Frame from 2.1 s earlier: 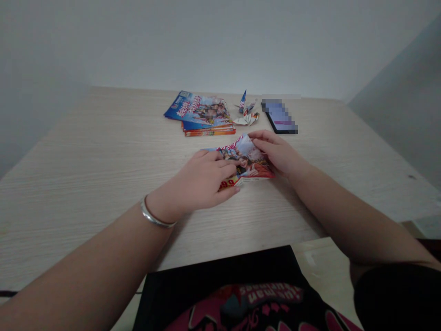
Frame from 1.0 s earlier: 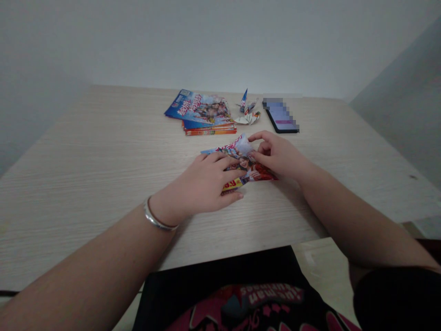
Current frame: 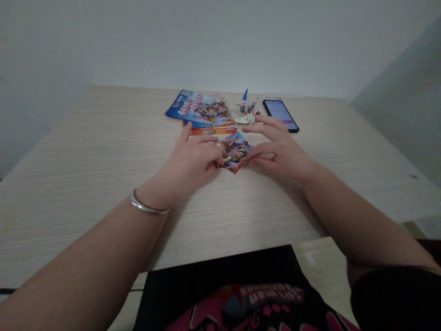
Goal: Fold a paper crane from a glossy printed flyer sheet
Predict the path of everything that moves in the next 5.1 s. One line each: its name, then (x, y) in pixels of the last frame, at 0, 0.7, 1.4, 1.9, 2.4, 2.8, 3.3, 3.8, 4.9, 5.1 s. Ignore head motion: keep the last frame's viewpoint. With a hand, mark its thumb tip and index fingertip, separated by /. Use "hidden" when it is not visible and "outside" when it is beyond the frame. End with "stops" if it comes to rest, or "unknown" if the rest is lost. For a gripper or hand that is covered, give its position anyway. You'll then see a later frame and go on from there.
folded glossy flyer sheet: (235, 151) (233, 147) (229, 145) (227, 147) (230, 144) (228, 141) (229, 142) (230, 143) (230, 145) (229, 150)
left hand: (215, 164)/(220, 170) (223, 154)/(226, 148) (226, 147)/(218, 144) (226, 150)/(216, 141) (228, 155)/(221, 149) (228, 157)/(221, 159) (231, 154)/(219, 155) (229, 153)/(217, 153) (227, 158)/(229, 144) (235, 154)/(232, 147)
right hand: (248, 159)/(245, 159) (250, 152)/(250, 147) (244, 158)/(238, 149) (243, 161)/(239, 162) (245, 147)/(239, 139) (239, 145)/(237, 139) (235, 150)/(241, 146) (233, 159)/(230, 156) (239, 149)/(235, 150) (237, 150)/(232, 153)

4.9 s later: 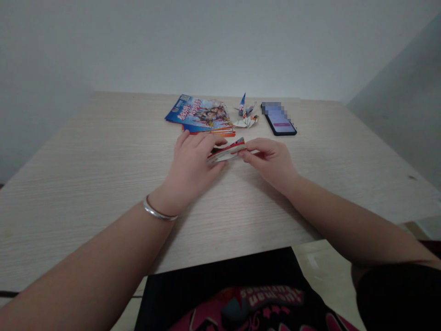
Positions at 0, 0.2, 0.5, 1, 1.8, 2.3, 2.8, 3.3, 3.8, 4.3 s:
folded glossy flyer sheet: (229, 150) (228, 154) (231, 156) (229, 145) (233, 145) (232, 144) (233, 143) stops
left hand: (227, 162)/(228, 149) (234, 158)/(231, 152) (230, 154)/(230, 159) (222, 148)/(223, 153) (226, 153)/(218, 159) (227, 153)/(221, 160) (227, 156)/(224, 163) (225, 155)/(221, 163) stops
right hand: (238, 154)/(234, 155) (236, 154)/(232, 157) (236, 157)/(231, 156) (239, 159)/(236, 149) (238, 154)/(234, 152) (238, 157)/(238, 160) (236, 158)/(237, 160) (239, 153)/(239, 154) (243, 149)/(241, 152) (248, 147)/(244, 150)

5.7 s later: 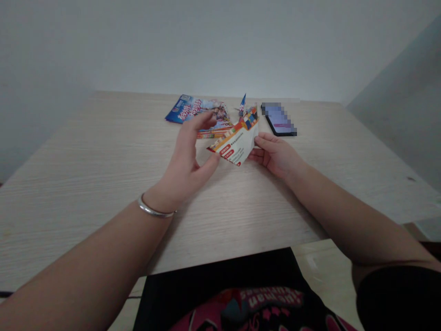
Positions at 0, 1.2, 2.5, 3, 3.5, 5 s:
folded glossy flyer sheet: (238, 142) (241, 153) (240, 149) (238, 149) (238, 156) (236, 164)
left hand: (224, 156)/(225, 122) (227, 169)/(238, 162) (235, 174)/(234, 160) (229, 173)/(234, 166) (232, 181)/(234, 178) (232, 185)/(235, 179)
right hand: (249, 138)/(248, 137) (247, 141)/(244, 137) (243, 134)/(245, 134) (240, 139)/(238, 135) (240, 148)/(236, 143) (244, 168)/(234, 124)

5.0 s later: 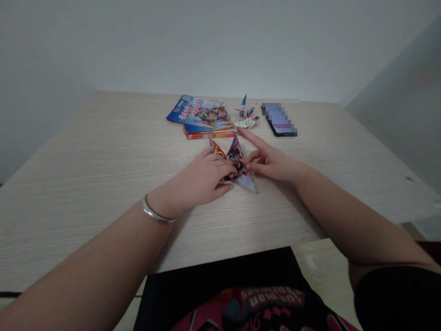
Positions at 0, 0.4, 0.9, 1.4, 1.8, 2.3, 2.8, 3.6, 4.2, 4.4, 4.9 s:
folded glossy flyer sheet: (236, 165) (237, 166) (239, 163) (241, 151) (233, 145) (234, 152) (233, 159) (231, 164) (231, 160) stops
left hand: (232, 185)/(235, 179) (232, 183)/(235, 181) (233, 178)/(234, 180) (227, 158)/(225, 159) (220, 147)/(218, 145) (222, 151)/(215, 133) (229, 156)/(216, 138) (233, 157)/(222, 143) (230, 157)/(220, 143) (231, 160)/(224, 143) (236, 170)/(230, 163)
right hand: (244, 169)/(234, 125) (242, 169)/(233, 132) (240, 161)/(233, 144) (249, 152)/(247, 147) (252, 160)/(252, 139) (246, 168)/(241, 158) (246, 180)/(238, 159) (245, 179)/(236, 165) (245, 174)/(240, 167) (246, 173)/(243, 172) (251, 163)/(248, 160)

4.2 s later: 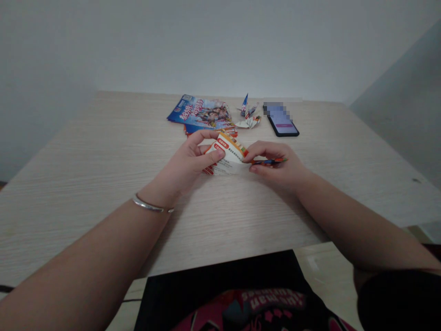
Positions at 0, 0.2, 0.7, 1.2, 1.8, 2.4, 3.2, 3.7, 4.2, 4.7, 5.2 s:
folded glossy flyer sheet: (232, 156) (233, 155) (234, 157) (237, 165) (235, 160) (232, 155) (235, 153) (235, 145) stops
left hand: (231, 153)/(221, 140) (233, 157)/(226, 140) (238, 167)/(231, 160) (239, 174)/(231, 169) (239, 170)/(238, 147) (233, 160)/(236, 151) (228, 153)/(235, 152) (231, 152)/(230, 154) (226, 153)/(228, 154) (227, 153)/(227, 156) (233, 155)/(227, 162)
right hand: (247, 171)/(241, 165) (248, 170)/(245, 169) (253, 159)/(250, 157) (244, 176)/(246, 168) (241, 173)/(243, 158) (239, 158)/(237, 160) (240, 153)/(240, 154) (241, 152)/(241, 147) (245, 150)/(244, 153) (241, 154)/(242, 154) (237, 157)/(239, 161)

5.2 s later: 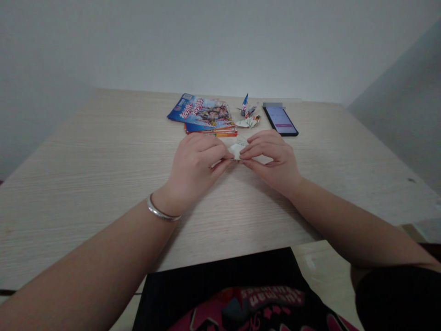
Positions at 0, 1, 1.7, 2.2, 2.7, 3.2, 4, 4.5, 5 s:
folded glossy flyer sheet: (236, 148) (235, 147) (234, 147) (234, 148) (235, 147) (238, 139) (235, 140) (233, 143) (236, 140)
left hand: (234, 157)/(228, 164) (232, 159)/(227, 164) (230, 158)/(227, 162) (229, 158)/(223, 165) (232, 157)/(222, 166) (230, 151)/(220, 159) (214, 146)/(223, 131) (218, 148)/(214, 141) (219, 145)/(217, 140)
right hand: (238, 160)/(240, 163) (238, 159)/(239, 162) (239, 155)/(238, 158) (240, 156)/(240, 158) (245, 153)/(244, 155) (255, 141)/(255, 134) (246, 143)/(247, 132) (244, 147)/(252, 149) (245, 151)/(247, 145)

